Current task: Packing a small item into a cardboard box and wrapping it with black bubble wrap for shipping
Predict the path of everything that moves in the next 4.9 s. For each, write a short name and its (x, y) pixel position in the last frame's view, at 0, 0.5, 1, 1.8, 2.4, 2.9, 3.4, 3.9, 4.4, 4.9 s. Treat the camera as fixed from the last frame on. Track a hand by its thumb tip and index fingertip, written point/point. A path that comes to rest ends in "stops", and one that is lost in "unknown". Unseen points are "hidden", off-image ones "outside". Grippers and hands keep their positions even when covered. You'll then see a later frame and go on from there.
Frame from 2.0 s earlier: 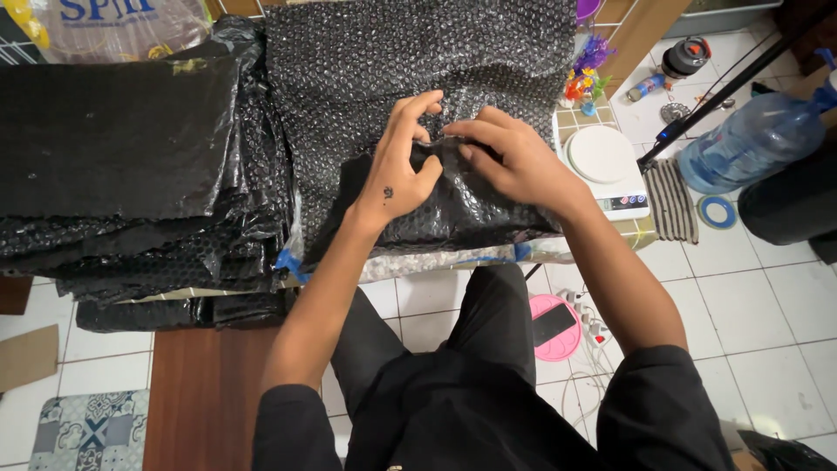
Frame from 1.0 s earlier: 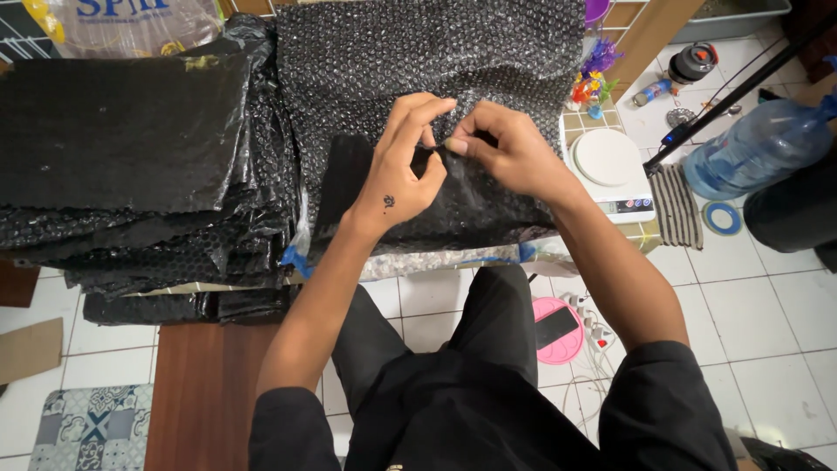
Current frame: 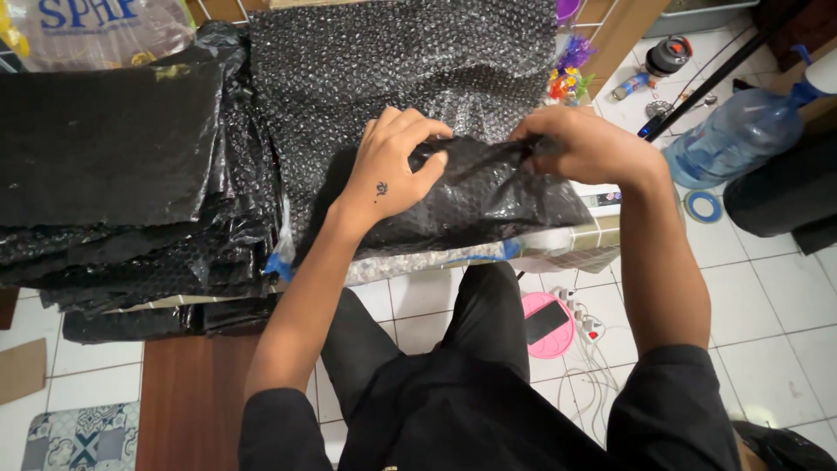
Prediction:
left hand: (443, 162)/(450, 136) (485, 160)/(479, 150) (503, 184)/(502, 168) (497, 196)/(493, 181) (501, 185)/(494, 170) (495, 185)/(493, 104) (465, 149)/(445, 149) (462, 149)/(442, 144) (462, 155)/(437, 138) (451, 148)/(439, 133)
right hand: (527, 172)/(522, 148) (524, 158)/(530, 97) (537, 182)/(535, 123) (529, 181)/(523, 142) (531, 160)/(521, 158) (496, 193)/(493, 194) (501, 179)/(496, 166) (501, 176)/(505, 165) (501, 173)/(509, 150) (502, 175)/(498, 146)

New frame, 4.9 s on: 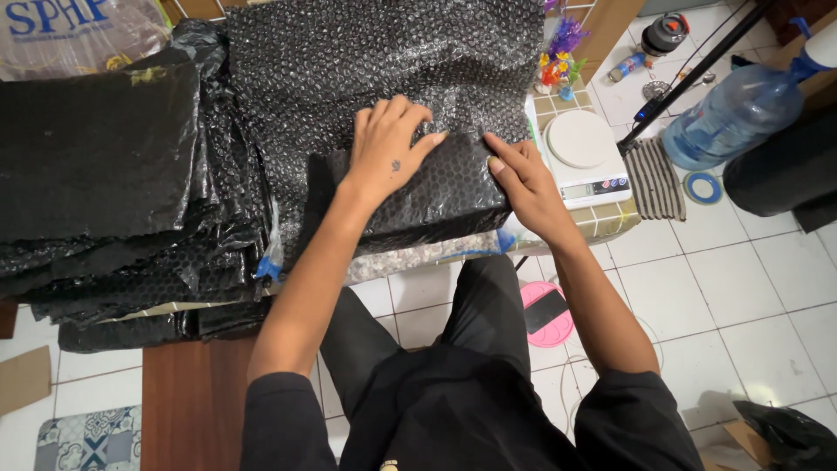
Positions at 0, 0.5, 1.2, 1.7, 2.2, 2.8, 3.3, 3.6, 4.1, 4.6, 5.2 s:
left hand: (441, 140)/(428, 125) (500, 198)/(491, 146) (504, 221)/(493, 149) (512, 251)/(513, 177) (512, 254)/(517, 188) (511, 250)/(512, 179) (507, 240)/(506, 168) (510, 239)/(506, 170) (509, 243)/(506, 173) (509, 245)/(506, 176) (490, 263)/(513, 186)
right hand: (493, 166)/(489, 137) (499, 161)/(501, 130) (500, 193)/(492, 149) (493, 182)/(494, 166) (475, 166)/(479, 153) (457, 170)/(466, 154) (448, 121)/(457, 107) (531, 37)/(575, 20) (501, 34)/outside (496, 57)/outside (490, 159)/(475, 141)

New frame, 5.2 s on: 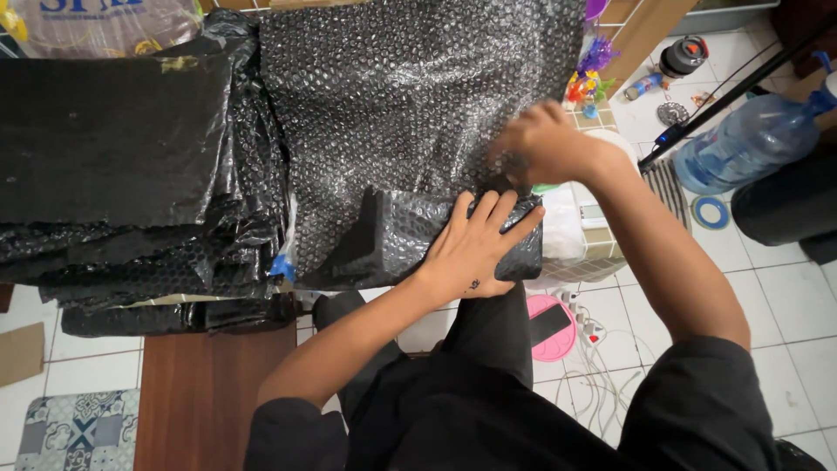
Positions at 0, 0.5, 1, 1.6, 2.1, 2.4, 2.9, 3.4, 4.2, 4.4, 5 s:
black bubble wrap sheet: (416, 147) (410, 150) (402, 153) (400, 152) (401, 151) stops
left hand: (508, 281)/(539, 207) (508, 279)/(544, 213) (502, 284)/(546, 231) (508, 277)/(539, 222) (512, 280)/(530, 218) (512, 285)/(534, 206) (515, 284)/(535, 208) (517, 283)/(535, 208) stops
right hand: (513, 176)/(500, 157) (507, 187)/(502, 195) (480, 201)/(475, 201) (463, 180)/(467, 177) (452, 184)/(462, 183) (561, 25)/(563, 22) (541, 38)/(537, 60) (535, 11)/(551, 29) (530, 0)/(514, 19) (522, 2)/(527, 27) (531, 13)/(518, 38)

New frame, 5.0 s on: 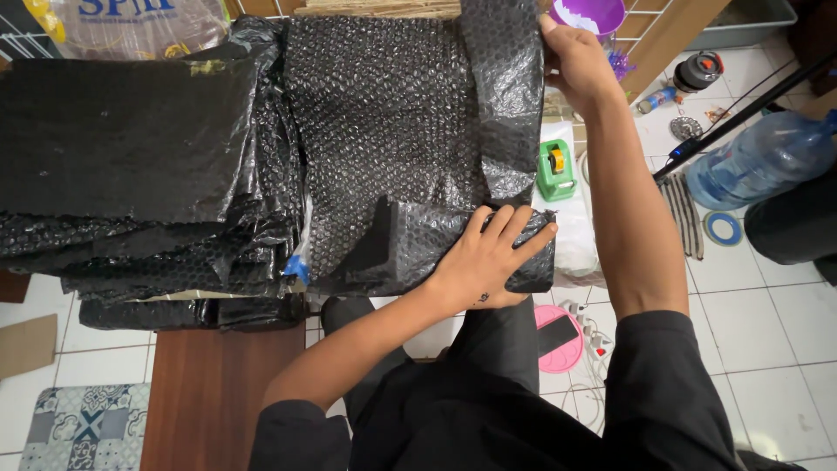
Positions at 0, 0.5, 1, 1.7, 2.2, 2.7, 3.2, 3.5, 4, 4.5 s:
small cardboard box: hidden hidden hidden (463, 218) (463, 212) (466, 199) (464, 199) (463, 199) (464, 198) hidden
left hand: (525, 294)/(549, 220) (523, 296)/(550, 223) (523, 288)/(560, 227) (520, 289)/(564, 237) (503, 289)/(559, 230) (499, 268)/(559, 230) (505, 256)/(561, 235) (507, 254)/(560, 234) (505, 255)/(563, 232) (502, 261)/(546, 187)
right hand: (547, 20)/(534, 44) (540, 13)/(538, 39) (535, 118)/(536, 101) (512, 199)/(514, 192) (518, 197)/(518, 187) (523, 173)/(522, 156) (522, 175)/(544, 153) (545, 157)/(527, 174) (507, 161)/(484, 188) (477, 129)/(466, 167)

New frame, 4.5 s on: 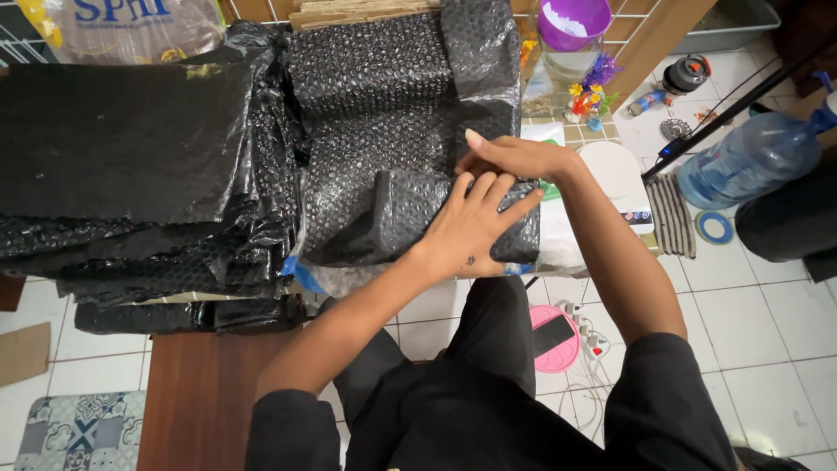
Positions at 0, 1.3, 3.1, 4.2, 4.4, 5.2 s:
left hand: (498, 263)/(539, 188) (499, 272)/(540, 197) (536, 228)/(530, 174) (505, 216)/(499, 184) (479, 198)/(482, 164) (463, 237)/(447, 196)
right hand: (471, 133)/(461, 170) (500, 34)/(505, 39) unknown

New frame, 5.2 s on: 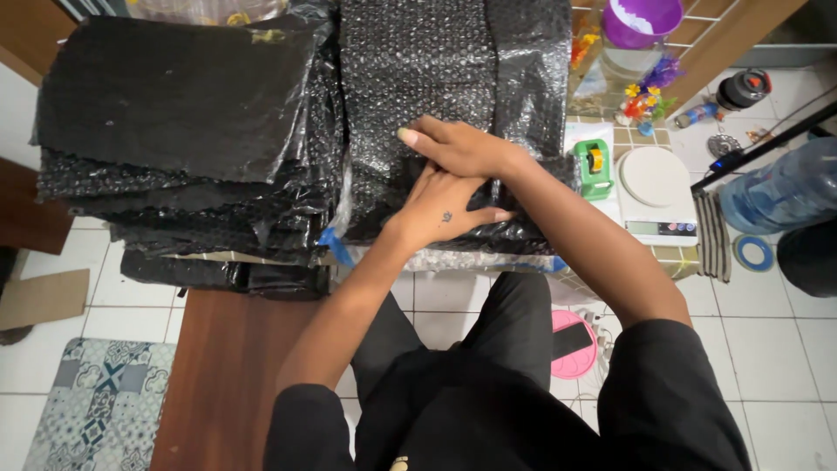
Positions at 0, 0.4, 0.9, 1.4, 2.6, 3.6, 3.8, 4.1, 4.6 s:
left hand: (503, 215)/(490, 175) (467, 203)/(463, 179) (385, 251)/(381, 232) (376, 238)/(368, 199) (429, 201)/(430, 175) (457, 204)/(453, 169) (452, 199)/(450, 170) (434, 214)/(444, 155) (448, 218)/(444, 161)
right hand: (407, 135)/(414, 139) (419, 131)/(409, 159) (437, 176)/(428, 171) (443, 176)/(429, 171) (440, 182)/(437, 167) (447, 177)/(448, 166) (446, 175)/(449, 165) (454, 173)/(456, 162) (453, 172)/(456, 161)

